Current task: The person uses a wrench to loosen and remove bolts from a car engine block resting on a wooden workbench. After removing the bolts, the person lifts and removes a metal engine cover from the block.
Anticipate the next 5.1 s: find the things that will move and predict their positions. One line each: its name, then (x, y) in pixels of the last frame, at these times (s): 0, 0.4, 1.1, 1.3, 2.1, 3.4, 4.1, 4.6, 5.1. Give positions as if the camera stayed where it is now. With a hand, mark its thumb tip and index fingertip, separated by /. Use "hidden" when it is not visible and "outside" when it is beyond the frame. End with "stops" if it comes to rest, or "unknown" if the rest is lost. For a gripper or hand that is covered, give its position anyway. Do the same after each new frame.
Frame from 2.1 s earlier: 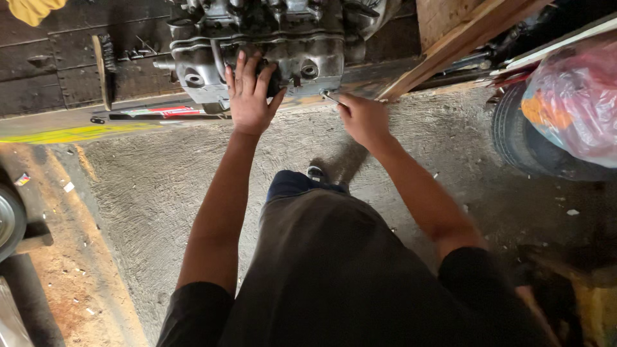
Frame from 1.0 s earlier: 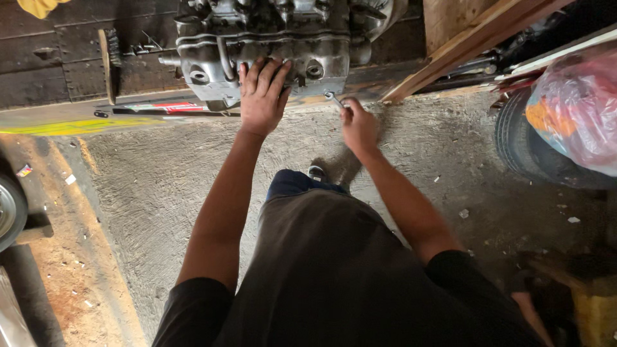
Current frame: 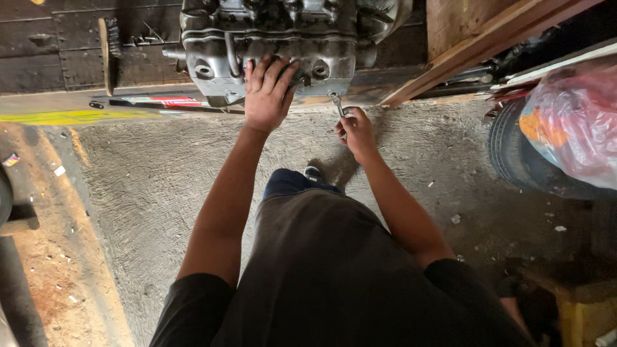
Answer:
right hand: (342, 117)/(342, 115) (348, 110)/(348, 104) (342, 119)/(344, 111) (343, 113)/(345, 109) (336, 115)/(335, 113) (338, 121)/(341, 117) (352, 111)/(351, 100) (351, 119)/(351, 116) (336, 117)/(339, 114)

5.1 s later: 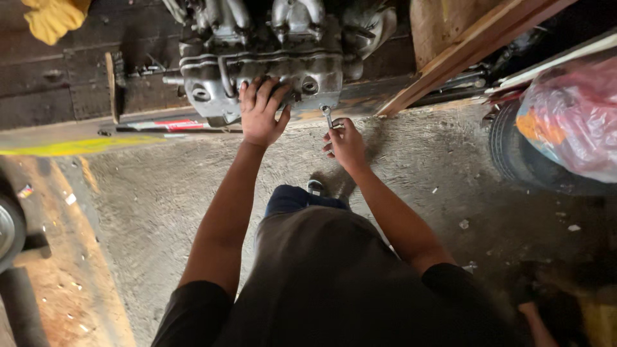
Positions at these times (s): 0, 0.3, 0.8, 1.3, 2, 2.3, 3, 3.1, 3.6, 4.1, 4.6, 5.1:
small silver wrench: (330, 122) (330, 122) (330, 120) (338, 115) (333, 120) (336, 114) (343, 117) (338, 119) (331, 118) (328, 118) (334, 116) (334, 104)
right hand: (330, 130)/(332, 127) (330, 130)/(333, 127) (328, 127)/(333, 122) (343, 120)/(345, 119) (334, 125)/(336, 122) (340, 119)/(343, 112) (343, 118)/(348, 116) (340, 124)/(343, 122) (330, 123)/(332, 118) (329, 124)/(331, 119) (335, 119)/(338, 119) (344, 111)/(341, 103)

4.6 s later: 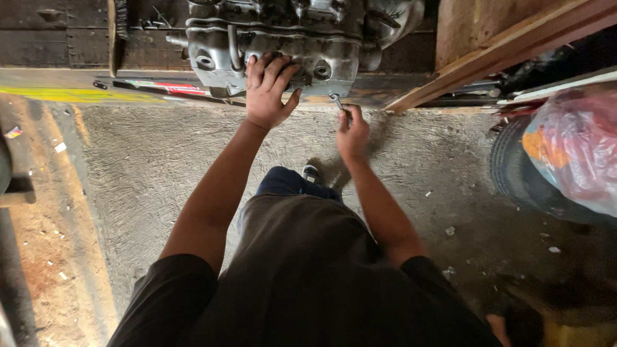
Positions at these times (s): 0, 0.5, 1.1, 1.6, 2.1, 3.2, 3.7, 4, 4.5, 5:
small silver wrench: (340, 107) (343, 95) (342, 109) (342, 109) (346, 95) (340, 109) (347, 102) (344, 96) (346, 115) (342, 110)
right hand: (342, 110)/(344, 110) (352, 103)/(350, 94) (340, 116)/(343, 113) (341, 112)/(346, 109) (358, 102)/(354, 99) (338, 114)/(342, 110) (358, 105)/(353, 103) (351, 102)/(350, 100) (346, 122)/(348, 120) (344, 114)/(347, 109)

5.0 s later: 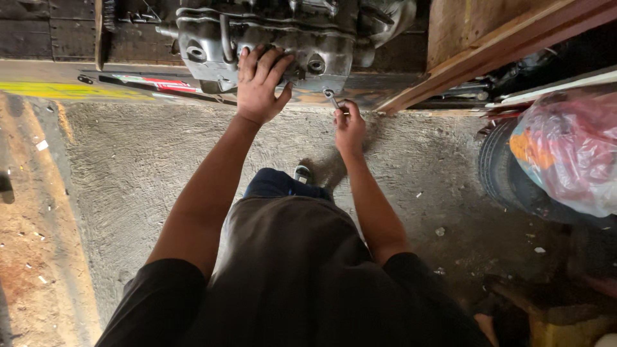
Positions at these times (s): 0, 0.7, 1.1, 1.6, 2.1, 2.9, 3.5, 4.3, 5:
small silver wrench: (335, 104) (334, 99) (331, 86) (339, 108) (336, 104) (343, 107) (367, 95) (333, 92) (340, 111)
left hand: (290, 83)/(289, 57) (288, 82)/(283, 55) (288, 81)/(283, 52) (287, 85)/(279, 45) (285, 82)/(281, 46) (290, 88)/(287, 51) (287, 107)/(286, 68) (284, 86)/(269, 51) (292, 94)/(288, 60)
right hand: (338, 109)/(341, 104) (337, 109)/(341, 105) (339, 97)/(337, 88) (342, 120)/(345, 115) (337, 112)/(339, 109) (341, 115)/(346, 114) (367, 100)/(373, 95) (336, 101)/(340, 99) (343, 113)/(345, 112)

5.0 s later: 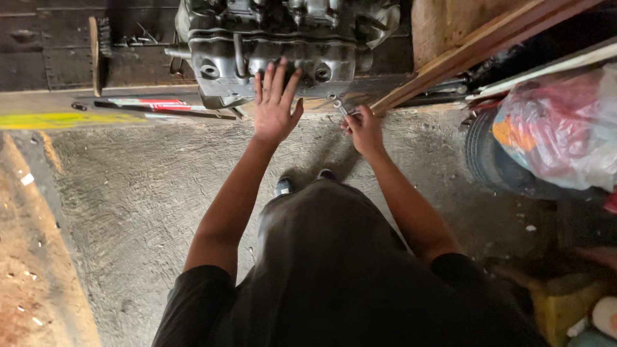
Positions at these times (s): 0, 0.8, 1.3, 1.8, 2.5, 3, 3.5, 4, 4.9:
small silver wrench: (344, 113) (343, 107) (347, 93) (348, 108) (331, 104) (335, 106) (337, 105) (349, 100) (342, 105)
right hand: (347, 115)/(349, 113) (343, 114)/(345, 111) (355, 103)/(354, 98) (349, 113)/(352, 111) (331, 112)/(333, 110) (334, 112)/(337, 110) (336, 110)/(337, 109) (351, 104)/(355, 99) (344, 113)/(346, 109)

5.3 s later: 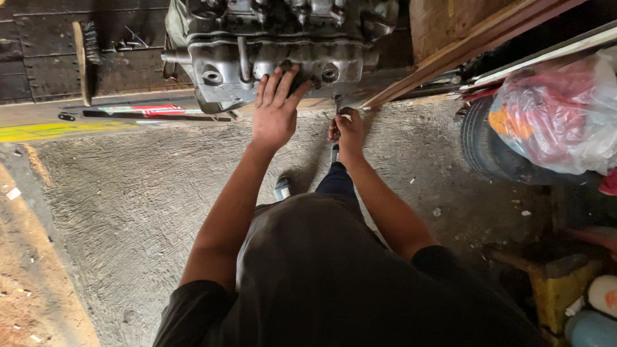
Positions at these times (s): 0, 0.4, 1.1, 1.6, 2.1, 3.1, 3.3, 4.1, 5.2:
small silver wrench: (337, 109) (337, 109) (348, 105) (358, 94) (354, 107) (347, 106) (358, 100) (352, 111) (345, 108)
left hand: (289, 106)/(307, 84) (289, 105)/(307, 84) (296, 106)/(309, 83) (300, 106)/(311, 80) (302, 106)/(311, 77) (296, 103)/(316, 82) (301, 106)/(315, 81) stops
right hand: (337, 116)/(340, 113) (338, 114)/(339, 111) (348, 110)/(351, 103) (357, 97)/(361, 94) (355, 115)/(357, 112) (348, 112)/(350, 108) (359, 105)/(362, 99) (352, 119)/(354, 117) (344, 116)/(346, 113)

